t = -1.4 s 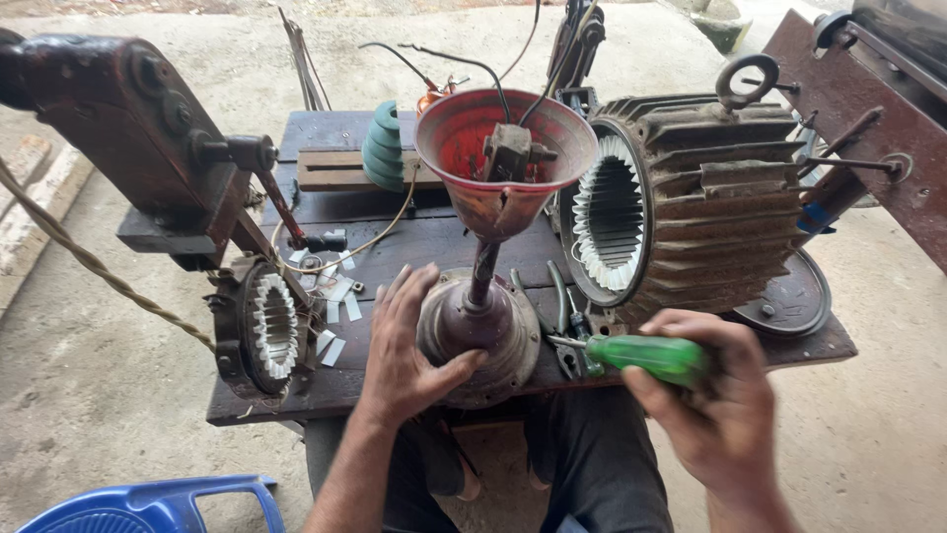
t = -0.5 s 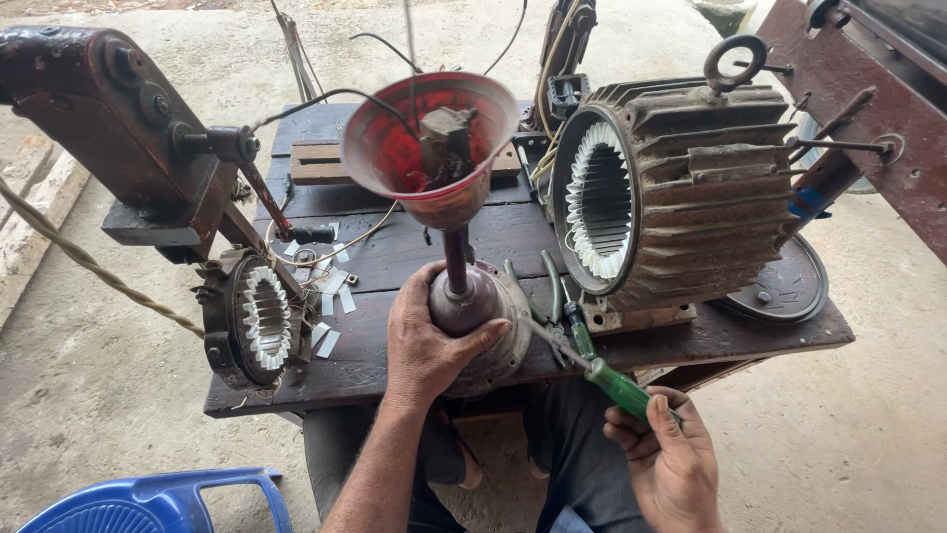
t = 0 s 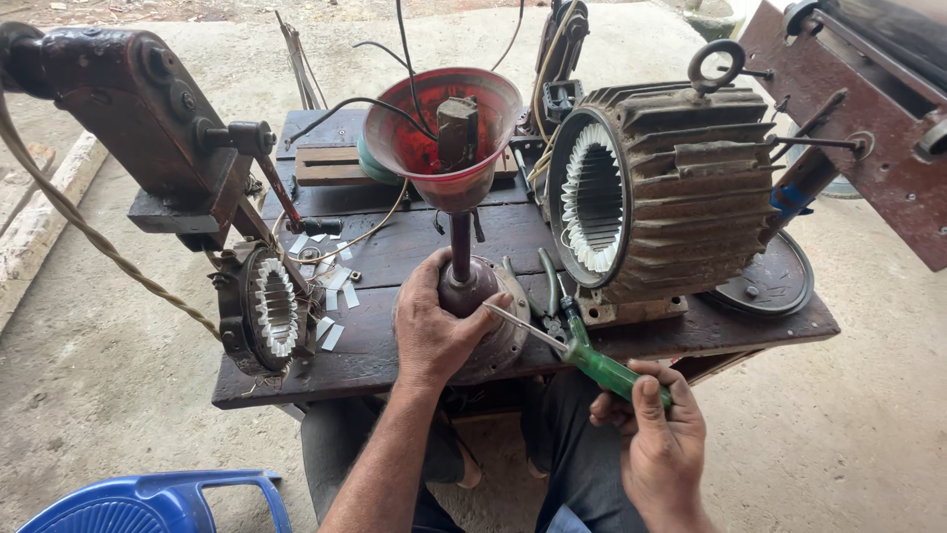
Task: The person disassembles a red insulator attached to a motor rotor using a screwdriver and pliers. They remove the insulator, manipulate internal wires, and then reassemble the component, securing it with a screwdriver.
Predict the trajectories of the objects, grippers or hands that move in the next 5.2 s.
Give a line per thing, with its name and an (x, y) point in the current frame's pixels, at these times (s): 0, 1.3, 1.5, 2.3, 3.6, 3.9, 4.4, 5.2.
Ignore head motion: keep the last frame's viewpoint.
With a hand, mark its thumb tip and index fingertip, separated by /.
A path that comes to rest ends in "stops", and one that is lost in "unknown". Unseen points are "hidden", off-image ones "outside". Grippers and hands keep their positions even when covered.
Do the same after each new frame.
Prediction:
fan downrod with red bell-shaped cups: (459, 215) (464, 216) (466, 215) (474, 217) (472, 216) (473, 213) (476, 217) (480, 218)
large green-handled screwdriver: (583, 357) (568, 362) (567, 364) (570, 363) (607, 336) (610, 325) stops
left hand: (512, 299)/(459, 255) (518, 289)/(463, 253) (517, 290)/(464, 254) (524, 303)/(473, 249) (537, 253)/(487, 203) stops
right hand: (650, 383)/(630, 370) (612, 406)/(610, 378) (609, 410)/(610, 379) (617, 388)/(581, 368) (603, 393)/(638, 339) (626, 378)/(648, 327) (632, 379)/(654, 328) (619, 369)/(627, 308)

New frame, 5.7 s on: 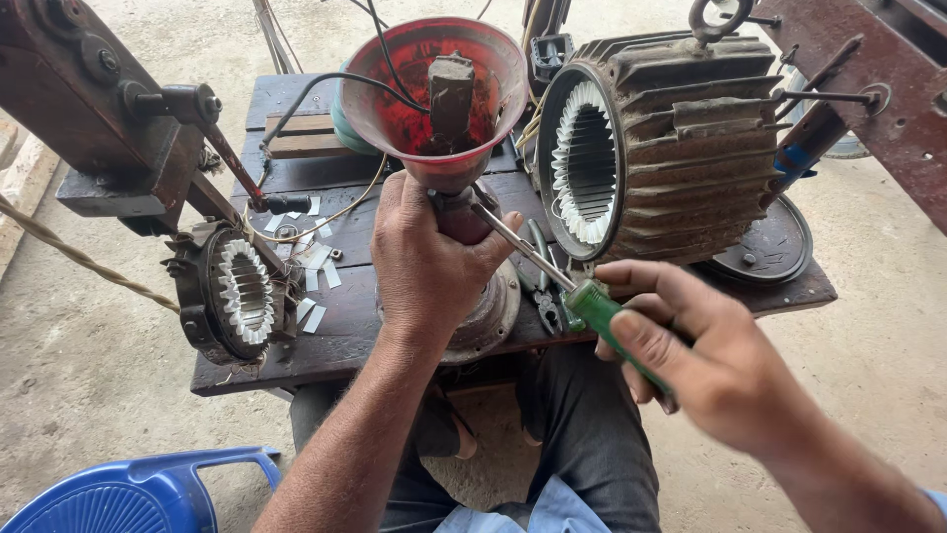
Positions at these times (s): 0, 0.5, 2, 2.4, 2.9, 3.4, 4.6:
fan downrod with red bell-shaped cups: (450, 191) (446, 198) (444, 176) (457, 195) (393, 185) (415, 194) (391, 190)
round metal fan motor: (456, 303) (456, 303) (456, 303) (460, 306) (449, 310) (421, 327) (416, 323)
large green-handled screwdriver: (587, 302) (592, 297) (517, 235) (512, 229) (505, 222) (482, 226) (482, 226)
pliers: (543, 296) (543, 296) (543, 296) (543, 296) (543, 296) (503, 269) (563, 340)
left hand: (523, 227)/(459, 170) (518, 228)/(457, 173) (432, 242)/(393, 167) (472, 287)/(459, 256) (423, 261)/(431, 264) (419, 274)/(420, 274) (405, 272)/(412, 278)
right hand: (613, 322)/(594, 275) (608, 327)/(606, 276) (520, 257)/(510, 238) (508, 233)/(503, 226) (525, 278)/(530, 275) (516, 256)/(519, 252) (573, 371)/(568, 370)

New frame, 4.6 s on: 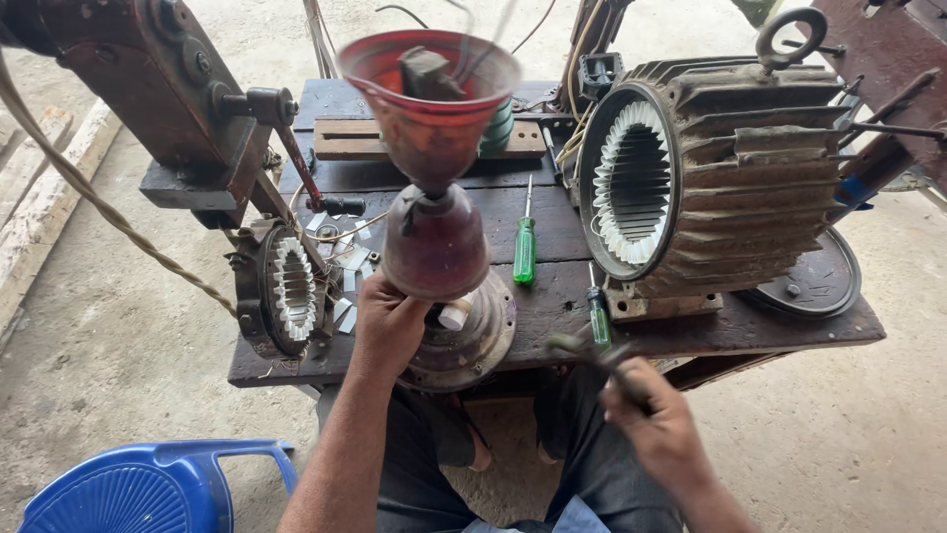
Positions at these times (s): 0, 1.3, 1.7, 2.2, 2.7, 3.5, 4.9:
fan downrod with red bell-shaped cups: (434, 194) (456, 201) (447, 176) stops
pliers: (604, 360) (521, 316) (515, 292) (511, 306) (509, 302) (539, 268) (549, 250)
right hand: (604, 391)/(598, 389) (546, 362)/(533, 340) (563, 308)/(557, 302) (559, 356)/(531, 316) (556, 350)/(531, 302) (535, 323)/(550, 299) (467, 288)/(460, 279)

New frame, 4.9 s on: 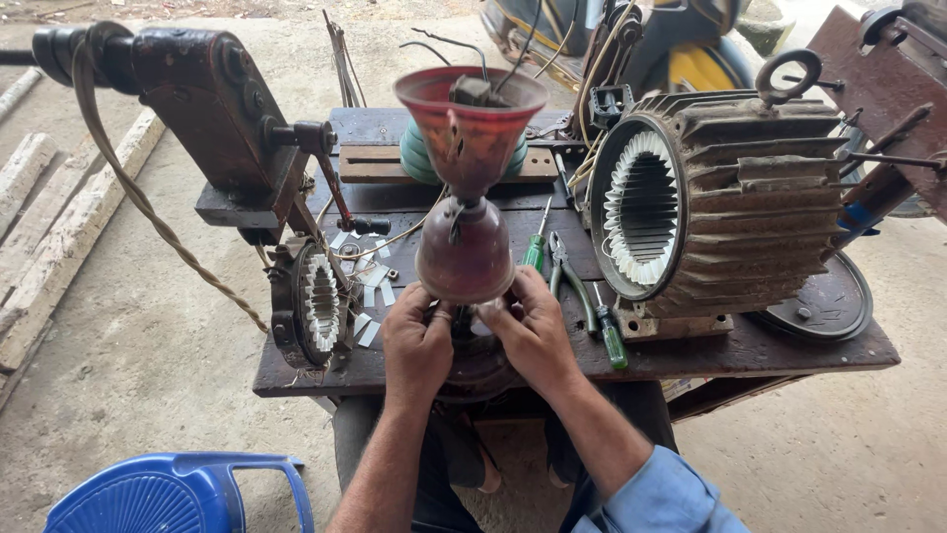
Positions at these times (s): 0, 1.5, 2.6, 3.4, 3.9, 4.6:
fan downrod with red bell-shaped cups: (468, 201) (457, 218) (396, 238) (461, 232) (460, 247) (454, 234)
round metal fan motor: (468, 343) (463, 347) hidden (469, 358) stops
left hand: (447, 299)/(455, 291) (435, 308)/(451, 304) (432, 313)/(440, 297) (446, 320)/(448, 297) (441, 327)/(446, 296) (442, 316)/(453, 299)
right hand: (483, 300)/(476, 292) (478, 307)/(474, 286) (450, 313)/(455, 301) (471, 317)/(473, 304) stops

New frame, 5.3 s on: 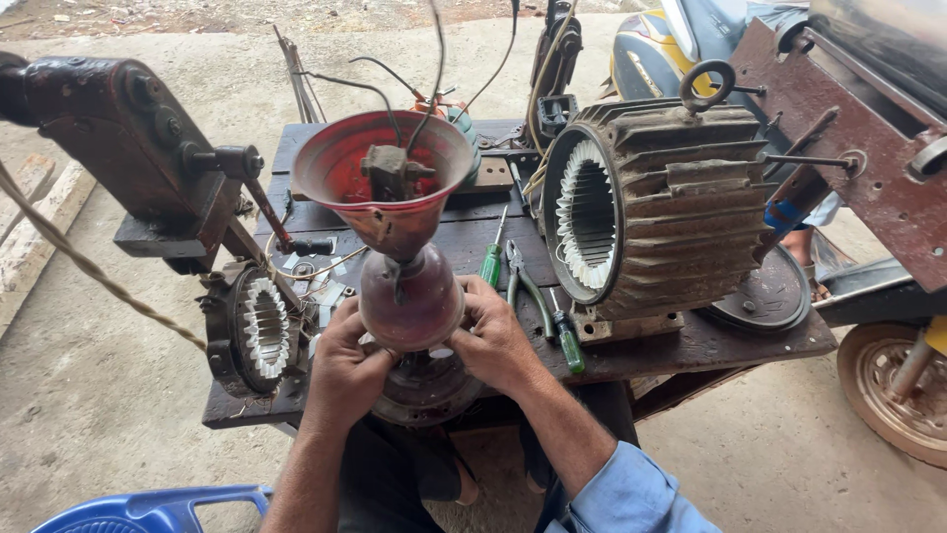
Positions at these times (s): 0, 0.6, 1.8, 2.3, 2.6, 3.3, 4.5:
fan downrod with red bell-shaped cups: (401, 256) (374, 257) (357, 266) (380, 258) (398, 258) (419, 248) (414, 250)
left hand: (395, 346)/(405, 319) (390, 343)/(394, 327) (376, 349)/(371, 325) (387, 341)/(390, 328) (400, 341)/(399, 325) (400, 339)/(411, 322) (411, 339)/(416, 318)
right hand: (427, 332)/(424, 319) (426, 332)/(424, 308) (414, 337)/(415, 312) (424, 332)/(424, 309) (428, 329)/(423, 312) (518, 332)/(524, 323) (474, 320)/(493, 256)

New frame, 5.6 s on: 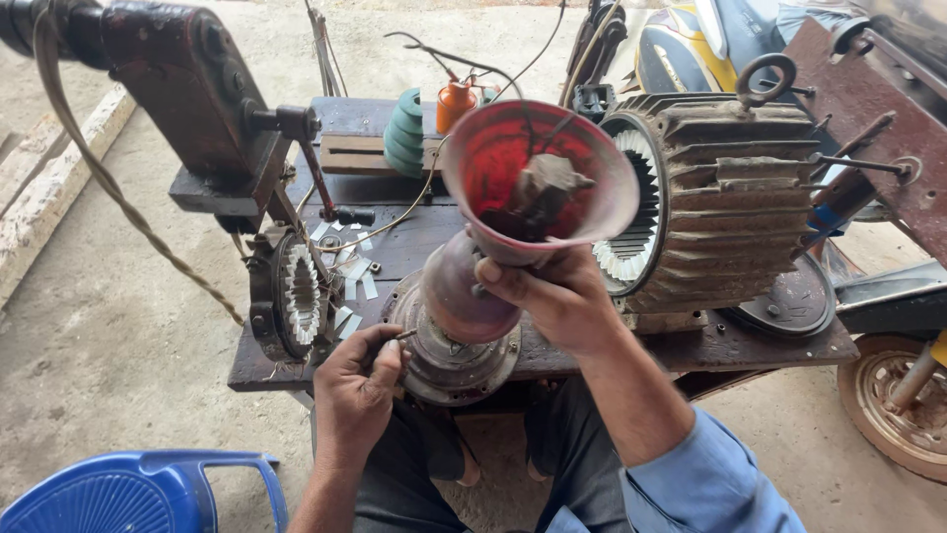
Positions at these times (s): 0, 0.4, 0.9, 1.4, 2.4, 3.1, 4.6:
fan downrod with red bell-shaped cups: (500, 252) (494, 248) (509, 215) (470, 210) (516, 202) stops
round metal fan motor: (453, 339) (453, 339) (453, 339) (453, 339) (453, 339) (453, 339) (461, 320)
small metal bolt: (402, 336) (437, 350) hidden hidden (437, 353) (522, 399) hidden
left hand: (396, 341)/(402, 327) (429, 361)/(431, 343) (436, 346)/(432, 328) (436, 340)/(429, 323) (431, 370)/(426, 352) (526, 412)/(522, 383) (452, 322)/(463, 265)
right hand: (483, 264)/(475, 230) (473, 256)/(461, 219) (473, 214)/(483, 185) (432, 215)/(431, 182) (517, 213)/(525, 201) (673, 353)/(679, 343) (527, 298)/(536, 276)

